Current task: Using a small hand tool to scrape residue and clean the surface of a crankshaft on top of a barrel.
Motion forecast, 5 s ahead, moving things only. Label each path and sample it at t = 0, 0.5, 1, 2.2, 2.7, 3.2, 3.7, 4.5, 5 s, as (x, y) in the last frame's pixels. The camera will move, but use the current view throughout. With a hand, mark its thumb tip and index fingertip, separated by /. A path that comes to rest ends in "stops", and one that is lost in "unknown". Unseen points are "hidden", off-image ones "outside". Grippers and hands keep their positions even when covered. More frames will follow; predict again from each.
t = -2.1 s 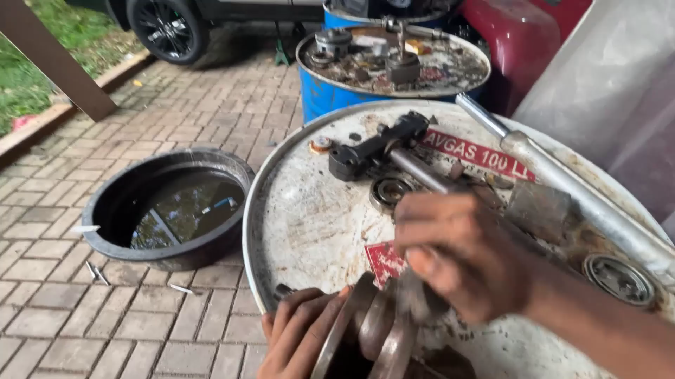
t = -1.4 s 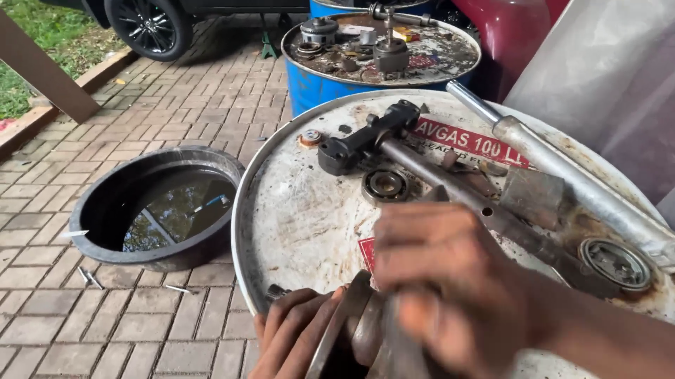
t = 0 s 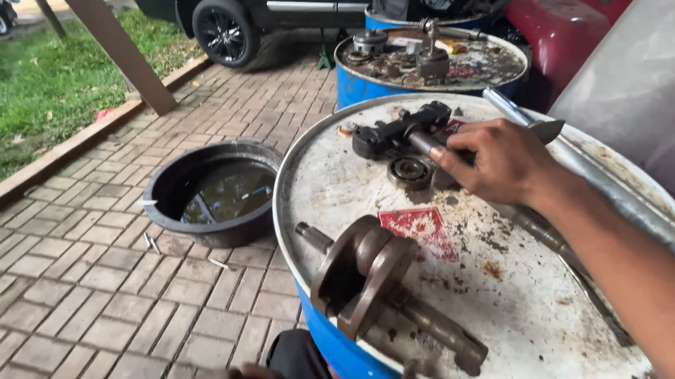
steel crankshaft with connecting rod: (364, 276) (364, 276) (383, 253) (401, 216) (416, 197) (418, 204) (416, 214) stops
wooden-handled wire brush: (490, 156) (493, 159) (495, 161) (501, 160) (497, 158) (503, 158) (506, 153) (584, 220) (545, 192)
dirty brown rag: hidden (370, 326) (380, 312) (396, 267) (408, 250) (412, 264) (409, 285) stops
right hand: (440, 160)/(464, 176) (432, 170)/(444, 176) (430, 168)/(440, 167) (437, 166)/(449, 173) (439, 160)/(455, 175) (440, 159)/(455, 175) (436, 155)/(458, 175) (500, 203)/(512, 217) (485, 219)/(470, 192)

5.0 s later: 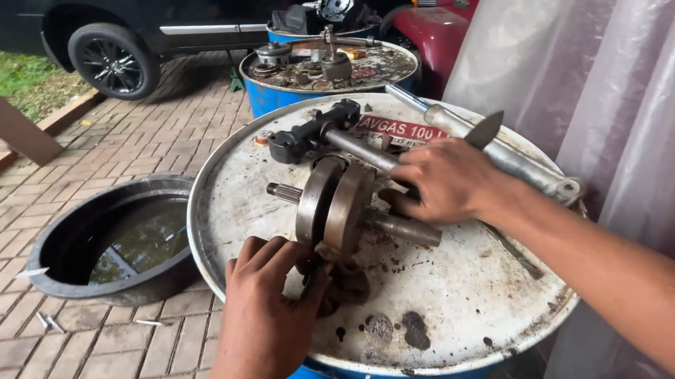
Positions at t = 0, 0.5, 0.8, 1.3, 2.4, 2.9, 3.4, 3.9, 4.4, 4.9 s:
steel crankshaft with connecting rod: (334, 207) (343, 208) (375, 181) (347, 204) (339, 209) (329, 212) (320, 205) (326, 203) (327, 193) (321, 196)
wooden-handled wire brush: (448, 163) (419, 143) (422, 162) (435, 152) (423, 170) (423, 158) (382, 166) (400, 135) (392, 143) (388, 150)
dirty brown rag: (343, 282) (352, 286) (385, 257) (357, 255) (332, 277) (321, 279) (327, 270) (334, 256) (335, 237) (328, 254)
left hand: (329, 270)/(318, 267) (342, 273)/(326, 273) (374, 225)/(361, 260) (371, 242)/(314, 187) (324, 269)/(308, 158) (325, 262)/(282, 185) (329, 263)/(288, 197) (345, 241)/(287, 194) (336, 228)/(288, 200) (333, 234)/(289, 203)
right hand: (405, 198)/(388, 177) (385, 177)/(396, 171) (390, 178)/(390, 186) (396, 164)/(421, 175) (386, 184)/(409, 193) (397, 156)/(406, 184) (345, 207)/(360, 198) (368, 178)/(380, 173) (370, 150)/(382, 169) (357, 167)/(373, 187)

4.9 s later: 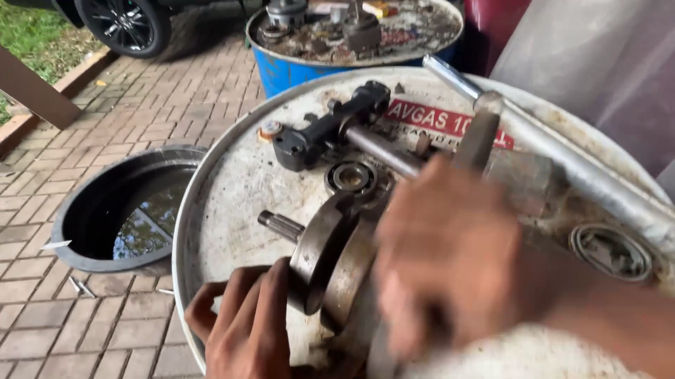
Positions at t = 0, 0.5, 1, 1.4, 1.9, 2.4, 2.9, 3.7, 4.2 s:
steel crankshaft with connecting rod: (335, 261) (337, 261) (333, 269) (343, 261) (382, 274) (392, 281) (402, 286) (385, 280) (390, 297)
wooden-handled wire brush: (443, 232) (441, 254) (443, 251) (512, 126) (569, 173) (548, 197) (532, 211) (560, 200) (536, 210)
dirty brown rag: (343, 356) (333, 359) (336, 367) (353, 337) outside outside outside (360, 375) outside
left hand: (350, 325)/(291, 267) (330, 341)/(293, 271) (349, 340)/(299, 283) (364, 336)/(293, 269) (395, 310)/(343, 204) (388, 322)/(366, 180) (432, 293)/(380, 248) (363, 362)/(373, 216) outside/(388, 238)
right hand: (394, 273)/(413, 277) (406, 335)/(412, 296) (395, 315)/(410, 310) (535, 94)/(504, 150) (550, 152)/(523, 178) (495, 200)/(494, 215) (486, 227)/(474, 226) (502, 191)/(511, 210) (484, 198)/(491, 216)

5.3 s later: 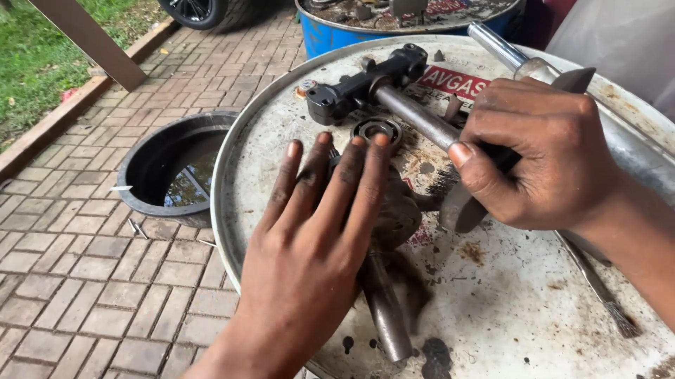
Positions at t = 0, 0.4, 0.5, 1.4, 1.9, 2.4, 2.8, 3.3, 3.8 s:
steel crankshaft with connecting rod: (382, 216) (387, 206) (385, 208) (370, 206) (334, 149) (371, 228) (378, 226) (343, 208) (368, 233)
wooden-handled wire brush: (506, 156) (504, 155) (500, 162) (524, 212) (526, 204) (548, 192) (541, 193) (530, 202) (532, 204)
left hand: (348, 217)/(381, 142) (379, 217)/(382, 161) (383, 219)/(387, 160) (350, 241)/(386, 158) (394, 193)/(372, 152) (386, 216)/(390, 232) (388, 207)/(400, 207) (405, 176)/(416, 121) (383, 173)/(386, 139)
right hand: (456, 147)/(467, 163) (450, 157)/(461, 170) (449, 173)/(462, 187) (410, 257)/(443, 245) (422, 237)/(456, 236) (449, 197)/(471, 202) (451, 198)/(487, 204) (442, 216)/(487, 213) (438, 209)/(460, 218)

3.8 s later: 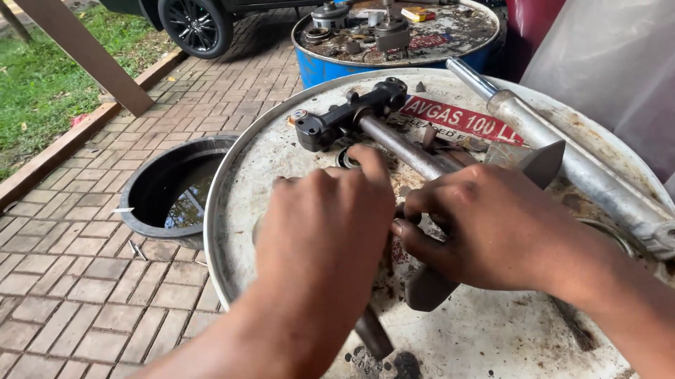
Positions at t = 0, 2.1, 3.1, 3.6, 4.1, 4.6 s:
steel crankshaft with connecting rod: (337, 253) (242, 259) (312, 229) (320, 220) (337, 232) (333, 230)
wooden-handled wire brush: (483, 226) (499, 184) (535, 173) (528, 175) (527, 183) (495, 160)
left hand: (350, 199)/(352, 170) (278, 357)/(273, 358) (273, 249)/(250, 226) (304, 300)/(284, 238) (308, 290)/(305, 266) (273, 273)/(288, 249)
right hand: (402, 231)/(424, 240) (454, 155)/(479, 141) (438, 158)/(457, 135) (438, 156)/(459, 133) (430, 167)/(454, 142) (412, 156)/(441, 152)

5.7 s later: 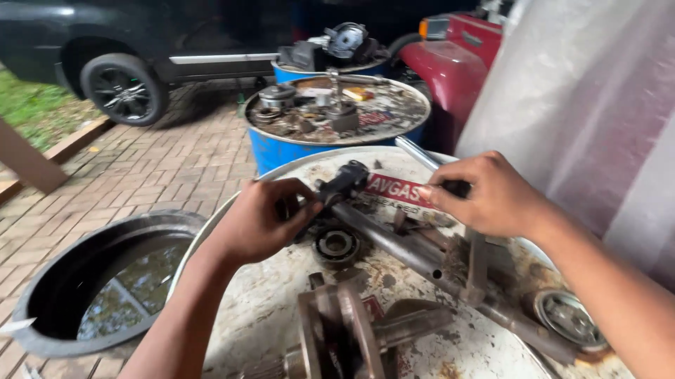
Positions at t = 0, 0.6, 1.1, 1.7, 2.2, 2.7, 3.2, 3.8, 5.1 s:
steel crankshaft with connecting rod: (340, 337) (340, 337) (340, 337) (340, 337) (340, 337) (340, 337) (341, 354) stops
wooden-handled wire brush: (471, 258) (443, 273) (443, 273) (443, 273) (443, 273) (443, 273) hidden hidden hidden
thin metal scraper rod with bristle end: (538, 360) (538, 360) (558, 373) outside outside (349, 249) (381, 273) (422, 318) (436, 301)
left hand: (314, 214)/(315, 208) (317, 213)/(314, 206) (313, 209)/(313, 210) (313, 207)/(311, 205) (312, 208)/(311, 207) (336, 240)/(340, 251) (342, 275)/(341, 282) (348, 275)/(348, 283) (351, 271)/(355, 274)
right hand: (426, 193)/(430, 198) outside outside/(555, 367) outside outside (320, 326)/(304, 299) (342, 320)/(342, 313) (346, 333)/(349, 323) (358, 308)/(359, 301)

